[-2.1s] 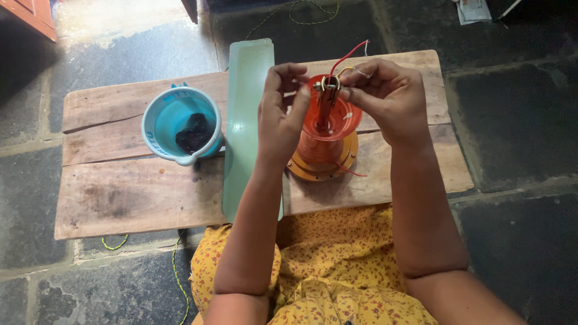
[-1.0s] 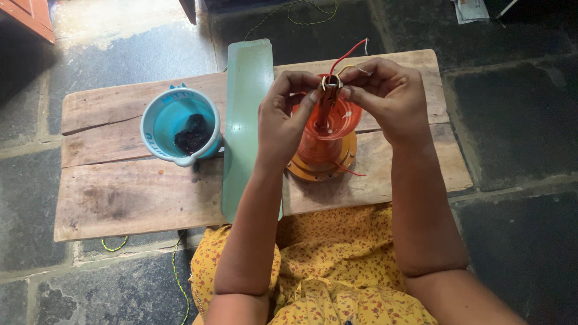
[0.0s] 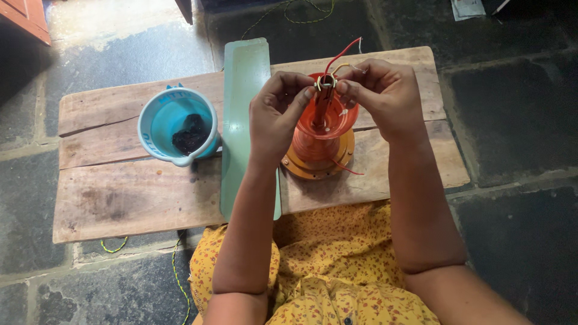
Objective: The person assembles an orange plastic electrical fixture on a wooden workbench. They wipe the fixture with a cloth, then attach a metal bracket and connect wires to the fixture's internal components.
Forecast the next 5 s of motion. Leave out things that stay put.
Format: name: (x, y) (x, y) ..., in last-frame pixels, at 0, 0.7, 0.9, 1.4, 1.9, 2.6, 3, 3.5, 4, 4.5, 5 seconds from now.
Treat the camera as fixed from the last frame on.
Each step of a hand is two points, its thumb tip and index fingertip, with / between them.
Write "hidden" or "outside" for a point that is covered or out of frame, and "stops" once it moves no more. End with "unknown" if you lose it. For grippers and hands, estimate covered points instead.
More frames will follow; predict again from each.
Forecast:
left hand: (311, 90)/(309, 83) (313, 95)/(307, 75) (316, 105)/(314, 81) (313, 98)/(313, 74) (325, 109)/(313, 83) (317, 107)/(321, 76) (317, 93)/(314, 80) (321, 96)/(310, 83) (320, 100)/(304, 78) (315, 103)/(316, 72) (311, 88)/(309, 85)
right hand: (342, 84)/(341, 78) (343, 92)/(341, 74) (336, 106)/(332, 84) (334, 94)/(331, 75) (330, 99)/(333, 81) (335, 98)/(334, 76) (340, 87)/(338, 70) (336, 99)/(335, 75) (335, 103)/(336, 67) (333, 97)/(332, 77) (339, 95)/(338, 73)

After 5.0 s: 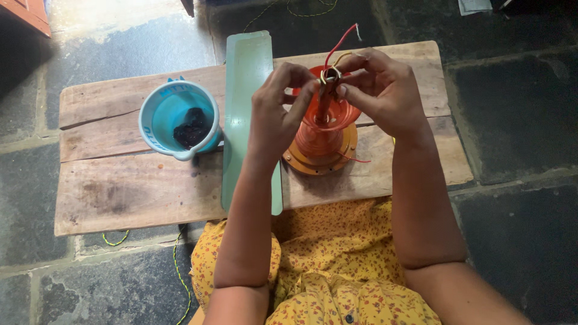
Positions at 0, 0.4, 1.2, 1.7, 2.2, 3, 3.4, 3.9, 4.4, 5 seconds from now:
left hand: (314, 83)/(312, 79) (311, 80)/(309, 82) (321, 109)/(309, 75) (314, 90)/(310, 82) (322, 108)/(319, 75) (313, 103)/(314, 77) (310, 80)/(310, 56) (310, 85)/(315, 60) (315, 90)/(312, 68) (314, 84)/(314, 56)
right hand: (342, 90)/(342, 68) (339, 88)/(339, 68) (334, 113)/(333, 65) (344, 85)/(344, 70) (338, 104)/(338, 74) (336, 98)/(337, 76) (334, 80)/(332, 57) (332, 77)/(333, 59) (334, 84)/(333, 60) (334, 85)/(336, 50)

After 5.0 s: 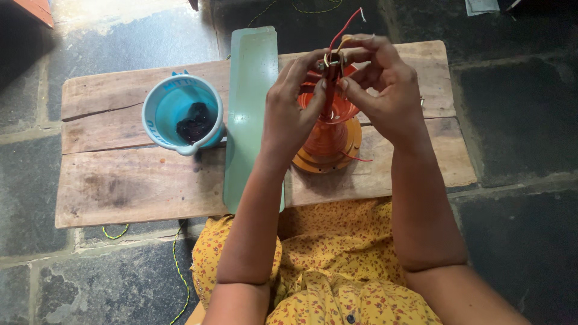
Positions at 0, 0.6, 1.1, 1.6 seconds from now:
thin metal bracket: (341, 69) (345, 87) stops
left hand: (324, 81)/(326, 51) (323, 78)/(323, 64) stops
right hand: (344, 82)/(348, 46) (343, 111)/(339, 54) (339, 102)/(338, 60) (335, 103)/(341, 54)

